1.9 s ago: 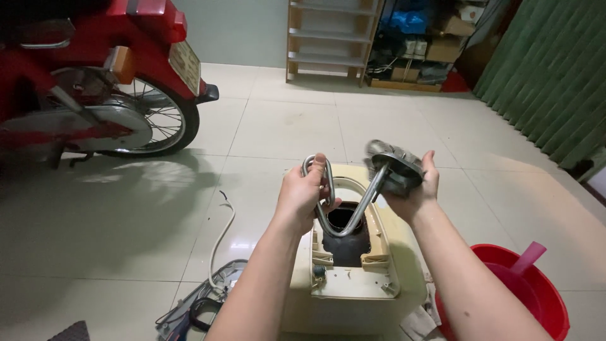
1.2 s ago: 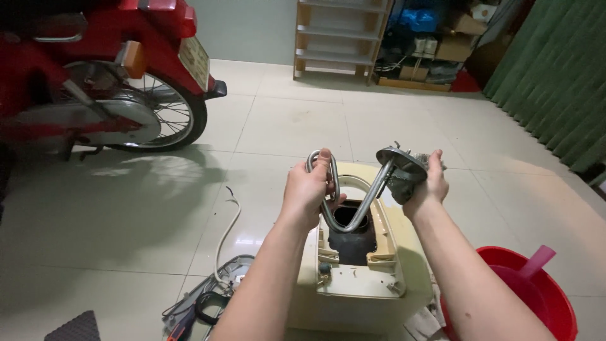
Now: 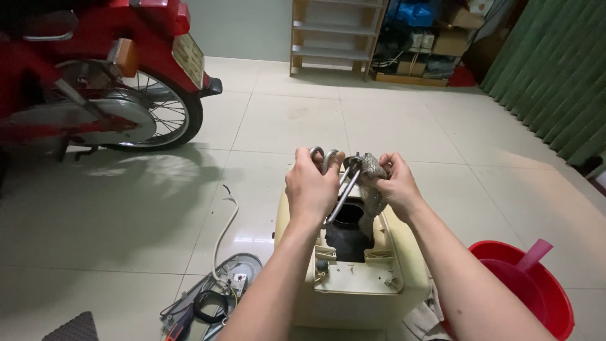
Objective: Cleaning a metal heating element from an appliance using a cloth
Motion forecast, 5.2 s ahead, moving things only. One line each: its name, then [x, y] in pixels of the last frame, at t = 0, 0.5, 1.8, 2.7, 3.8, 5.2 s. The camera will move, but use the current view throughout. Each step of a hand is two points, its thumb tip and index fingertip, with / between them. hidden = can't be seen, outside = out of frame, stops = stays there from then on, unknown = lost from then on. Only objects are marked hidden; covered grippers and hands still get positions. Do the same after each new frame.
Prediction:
metal heating element: [345, 189] [347, 187] [350, 167] [353, 172] [372, 180] [361, 191]
gray mesh scrubbing cloth: [372, 180] [378, 170] [361, 176] [370, 165] [378, 208] [393, 166]
left hand: [343, 157]/[322, 165] [336, 152]/[320, 164] [353, 175]/[344, 168] [356, 169]/[341, 162] [359, 179]/[354, 173] [316, 141]/[323, 160]
right hand: [360, 178]/[380, 162] [376, 175]/[387, 158] [369, 186]/[362, 163] [382, 165]/[384, 160] [372, 173]/[370, 168] [447, 139]/[391, 132]

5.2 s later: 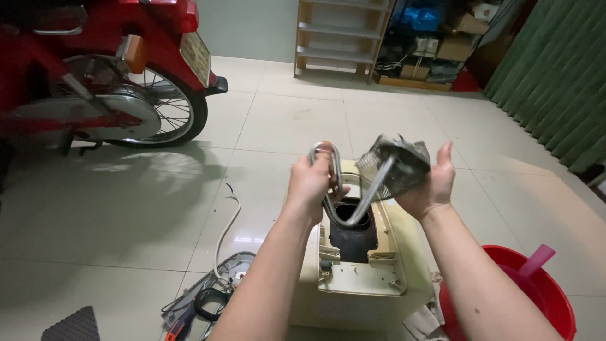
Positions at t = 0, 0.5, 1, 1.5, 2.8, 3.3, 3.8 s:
metal heating element: [366, 194] [368, 197] [371, 198] [371, 194] [358, 182] [357, 183] [362, 174]
gray mesh scrubbing cloth: [398, 170] [406, 183] [410, 181] [406, 183] [392, 176] [396, 172] [399, 171]
left hand: [323, 143]/[329, 162] [333, 140]/[333, 163] [331, 146]/[334, 171] [339, 141]/[333, 164] [366, 162]/[339, 164] [361, 156]/[334, 162] [365, 153]/[337, 159]
right hand: [452, 145]/[397, 136] [452, 142]/[433, 160] [464, 144]/[441, 159] [455, 145]/[435, 165] [368, 178]/[379, 167] [366, 172]/[387, 165] [377, 158]/[395, 159]

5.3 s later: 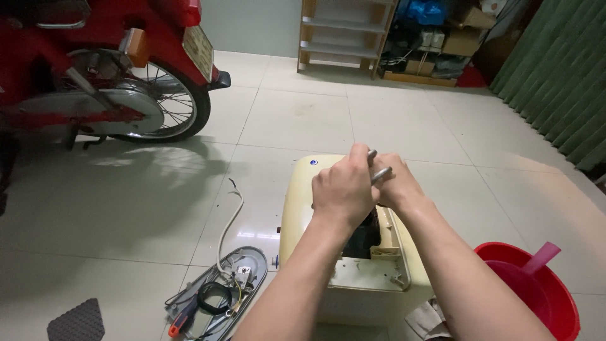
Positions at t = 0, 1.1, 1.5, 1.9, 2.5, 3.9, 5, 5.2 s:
metal heating element: [379, 173] [357, 184] [371, 186] [375, 189] [356, 182] [352, 175] [381, 186] [381, 185]
gray mesh scrubbing cloth: hidden [392, 162] [397, 166] [392, 167] [405, 175] [406, 159] [394, 161] [398, 164]
left hand: [366, 169]/[361, 167] [326, 134]/[323, 153] [341, 132]/[335, 154] [342, 135]/[340, 158] [342, 132]/[326, 155] [343, 133]/[325, 151] [329, 135]/[338, 157] [325, 138]/[336, 159]
right hand: [373, 172]/[364, 174] [436, 137]/[399, 137] [429, 136]/[424, 155] [441, 134]/[407, 142] [406, 144]/[418, 160] [380, 157]/[398, 148] [461, 127]/[411, 127] [462, 121]/[411, 128]

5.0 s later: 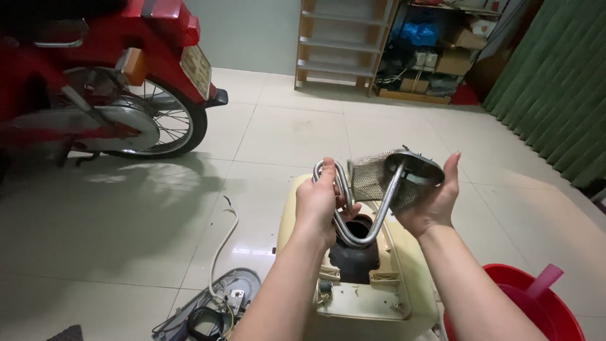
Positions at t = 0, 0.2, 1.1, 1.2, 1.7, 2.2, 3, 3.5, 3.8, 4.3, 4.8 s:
metal heating element: [381, 210] [380, 210] [377, 210] [382, 211] [380, 211] [382, 215] [378, 209] [386, 212] [364, 207] [357, 198] [365, 200]
gray mesh scrubbing cloth: [393, 185] [397, 188] [399, 197] [402, 194] [400, 194] [392, 181] [404, 185] [420, 189] [408, 206] [392, 175] [397, 177]
left hand: [327, 159]/[336, 181] [324, 162]/[335, 183] [328, 160]/[332, 182] [334, 162]/[337, 183] [335, 160]/[338, 184] [340, 159]/[342, 182] [334, 158]/[334, 183] [339, 162]/[342, 187] [333, 157]/[330, 179] [359, 166]/[336, 179] [367, 169]/[341, 180]
right hand: [458, 152]/[409, 150] [459, 146]/[409, 151] [426, 158]/[409, 165] [428, 156]/[415, 162] [425, 161]/[416, 165] [439, 161]/[423, 160] [431, 159]/[419, 162] [454, 159]/[445, 167] [425, 168]/[434, 185] [357, 192]/[381, 176] [380, 193]/[386, 187]

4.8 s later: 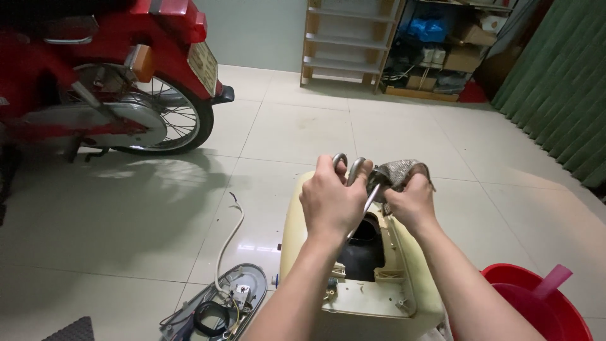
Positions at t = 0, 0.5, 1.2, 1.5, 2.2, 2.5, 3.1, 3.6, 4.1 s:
metal heating element: [369, 197] [372, 195] [360, 201] [347, 192] [374, 206] [374, 208] [375, 208] [372, 206] [369, 205]
gray mesh scrubbing cloth: [401, 174] [406, 169] [400, 182] [407, 185] [397, 190] [402, 191] [405, 194] [408, 185] [411, 188]
left hand: [372, 166]/[346, 177] [372, 162]/[347, 175] [349, 152]/[331, 171] [309, 149]/[307, 170] [331, 155]/[335, 177] [332, 156]/[335, 178] [336, 155]/[337, 179] [341, 150]/[338, 176] [342, 151]/[336, 176]
right hand: [385, 190]/[391, 184] [388, 180]/[402, 170] [384, 179]/[399, 175] [458, 164]/[428, 174] [441, 150]/[397, 161] [436, 150]/[402, 164] [429, 159]/[425, 170] [423, 161]/[416, 169] [428, 162]/[430, 175]

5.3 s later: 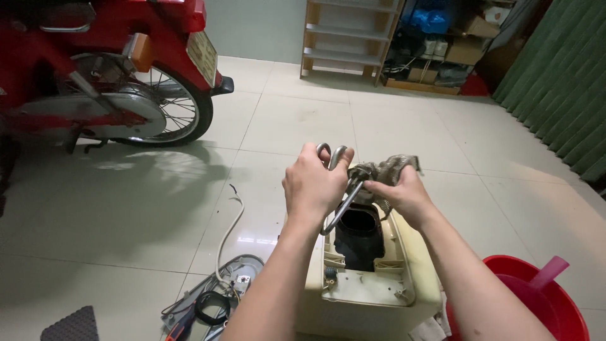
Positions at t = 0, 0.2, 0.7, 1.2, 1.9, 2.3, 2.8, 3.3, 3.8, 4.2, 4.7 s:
metal heating element: [346, 194] [345, 194] [349, 188] [339, 185] [348, 167] [371, 163] [377, 156] [408, 175] [355, 146] [353, 145] [374, 159]
gray mesh scrubbing cloth: [390, 173] [389, 172] [400, 172] [413, 167] [364, 185] [382, 194] [374, 188] [366, 182] [348, 224] [354, 190] [394, 201]
left hand: [353, 154]/[330, 166] [349, 152]/[328, 164] [347, 143]/[328, 158] [339, 140]/[320, 157] [341, 135]/[321, 157] [387, 152]/[357, 170] [408, 158]/[370, 165] [452, 191]/[407, 186] [369, 137]/[337, 150] [350, 147]/[332, 161] [404, 178]/[391, 195]
right hand: [365, 188]/[376, 173] [367, 185]/[378, 176] [374, 172]/[393, 162] [444, 148]/[431, 152] [360, 174]/[383, 164] [380, 162]/[405, 166] [367, 170]/[388, 172] [409, 156]/[403, 155] [347, 194]/[360, 184] [354, 181]/[381, 181] [393, 190]/[409, 185]

